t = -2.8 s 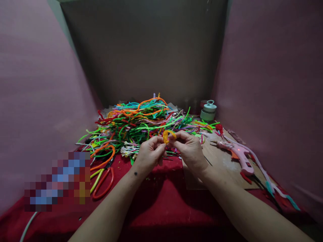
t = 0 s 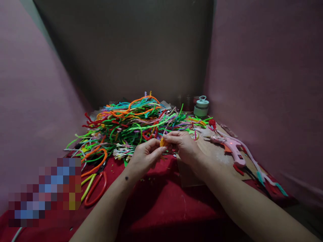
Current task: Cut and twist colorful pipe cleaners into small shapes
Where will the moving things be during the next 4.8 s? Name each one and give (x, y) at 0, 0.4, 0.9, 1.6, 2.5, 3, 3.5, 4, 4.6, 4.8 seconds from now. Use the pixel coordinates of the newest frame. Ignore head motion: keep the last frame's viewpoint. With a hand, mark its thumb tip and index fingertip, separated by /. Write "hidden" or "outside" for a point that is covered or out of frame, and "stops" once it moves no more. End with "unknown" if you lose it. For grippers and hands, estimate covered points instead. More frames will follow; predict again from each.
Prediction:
yellow-orange twisted pipe cleaner: (163, 143) (162, 142) (162, 144) (161, 144) (163, 139) (166, 136) (165, 138) (167, 137) (164, 142) (164, 142)
left hand: (167, 149)/(165, 151) (164, 147)/(160, 154) (165, 150)/(161, 157) (164, 150)/(159, 157) (159, 148)/(162, 149) (150, 138)/(149, 142) (167, 150)/(166, 150) (157, 149)/(154, 150) (157, 147)/(158, 150) (155, 144)/(153, 149)
right hand: (164, 136)/(166, 142) (164, 137)/(166, 140) (163, 135)/(164, 138) (162, 135)/(162, 142) (157, 143)/(163, 147) (163, 138)/(164, 139) (161, 141)/(162, 141) (162, 138)/(163, 139) (158, 144)/(160, 146) (159, 144)/(161, 145)

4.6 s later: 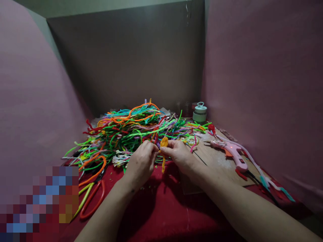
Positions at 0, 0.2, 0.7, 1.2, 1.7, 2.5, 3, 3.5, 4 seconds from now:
yellow-orange twisted pipe cleaner: (164, 147) (164, 146) (165, 147) (163, 149) (163, 150) (159, 158) (160, 158) (159, 157) (160, 155)
scissors with red and yellow handles: (93, 191) (93, 191) (93, 191) (93, 191) (93, 191) (91, 195) (107, 195) (125, 195) (145, 196)
left hand: (157, 152)/(159, 155) (155, 149)/(154, 154) (159, 154)/(160, 155) (156, 156)/(158, 157) (157, 155)/(159, 160) (88, 198)/(89, 198) unknown
right hand: (159, 149)/(160, 151) (160, 149)/(161, 150) (160, 150)/(162, 152) (158, 152)/(159, 153) (159, 153)/(161, 154) (157, 161)/(160, 161) (158, 159)/(160, 159) stops

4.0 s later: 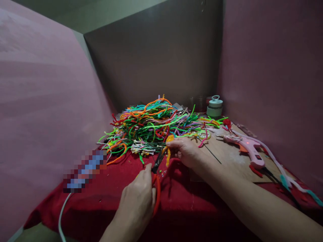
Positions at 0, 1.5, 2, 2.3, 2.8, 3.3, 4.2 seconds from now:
yellow-orange twisted pipe cleaner: (169, 144) (170, 142) (169, 142) (166, 144) (162, 147) stops
scissors with red and yellow handles: (155, 175) (160, 168) (133, 168) (129, 164) (120, 156) stops
left hand: (149, 184)/(151, 165) (152, 177)/(155, 162) (134, 174)/(135, 167) unknown
right hand: (167, 145)/(169, 146) (166, 142)/(169, 143) (167, 143)/(169, 143) (164, 146)/(166, 146) (160, 151)/(162, 152) (161, 152)/(161, 153) (161, 152)/(165, 157)

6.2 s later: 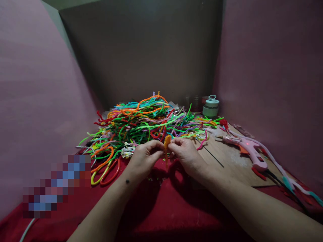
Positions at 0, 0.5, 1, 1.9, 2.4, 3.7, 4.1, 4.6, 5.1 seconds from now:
yellow-orange twisted pipe cleaner: (167, 144) (168, 145) (168, 146) (169, 146) (166, 145) (164, 143) (165, 144) (161, 151) (162, 154)
right hand: (169, 147)/(170, 150) (168, 151)/(165, 150) (168, 151)/(167, 150) (170, 153)/(168, 152) (168, 149)/(167, 151) (167, 148)/(168, 150) (165, 148)/(169, 153) (159, 157)/(164, 159) (159, 160)/(163, 160)

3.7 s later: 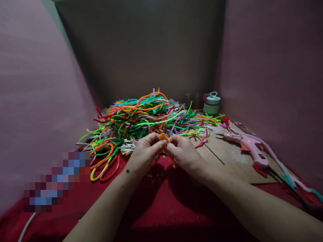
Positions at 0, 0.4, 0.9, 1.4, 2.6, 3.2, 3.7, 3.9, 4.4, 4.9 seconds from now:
yellow-orange twisted pipe cleaner: (164, 140) (165, 141) (161, 148) (162, 151) (163, 154) (162, 149) (161, 152) (161, 154) (160, 155) (168, 140)
left hand: (168, 143)/(166, 144) (167, 145)/(163, 149) (163, 148)/(166, 146) (165, 145)/(162, 151) (163, 143)/(162, 147) (159, 136)/(160, 141) (159, 143)/(158, 145) (161, 146)/(160, 149) (160, 147)/(158, 144) (162, 142)/(160, 150)
right hand: (167, 145)/(168, 147) (165, 145)/(169, 150) (159, 154)/(164, 156) (159, 156)/(163, 157) (162, 157)/(167, 158) (161, 155)/(167, 155) (160, 158)/(166, 159) (160, 160)/(165, 161) (158, 162)/(165, 163) (165, 141)/(167, 144)

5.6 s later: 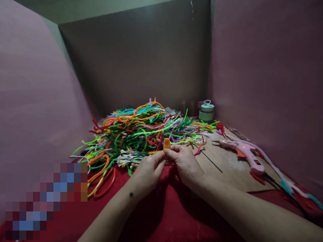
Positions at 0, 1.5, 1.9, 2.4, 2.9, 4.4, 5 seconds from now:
yellow-orange twisted pipe cleaner: (167, 146) (158, 161) (159, 162) (160, 162) (163, 155) (158, 162) (160, 160)
left hand: (168, 161)/(173, 163) (161, 157)/(161, 159) (162, 158)/(161, 162) (162, 154)/(161, 161) (160, 149)/(159, 153) (159, 161)/(159, 163) (161, 153)/(159, 157)
right hand: (163, 150)/(165, 153) (154, 165)/(160, 170) (157, 168)/(161, 169) (159, 167)/(165, 170) (160, 160)/(165, 164) (155, 168)/(163, 173) (159, 165)/(163, 167)

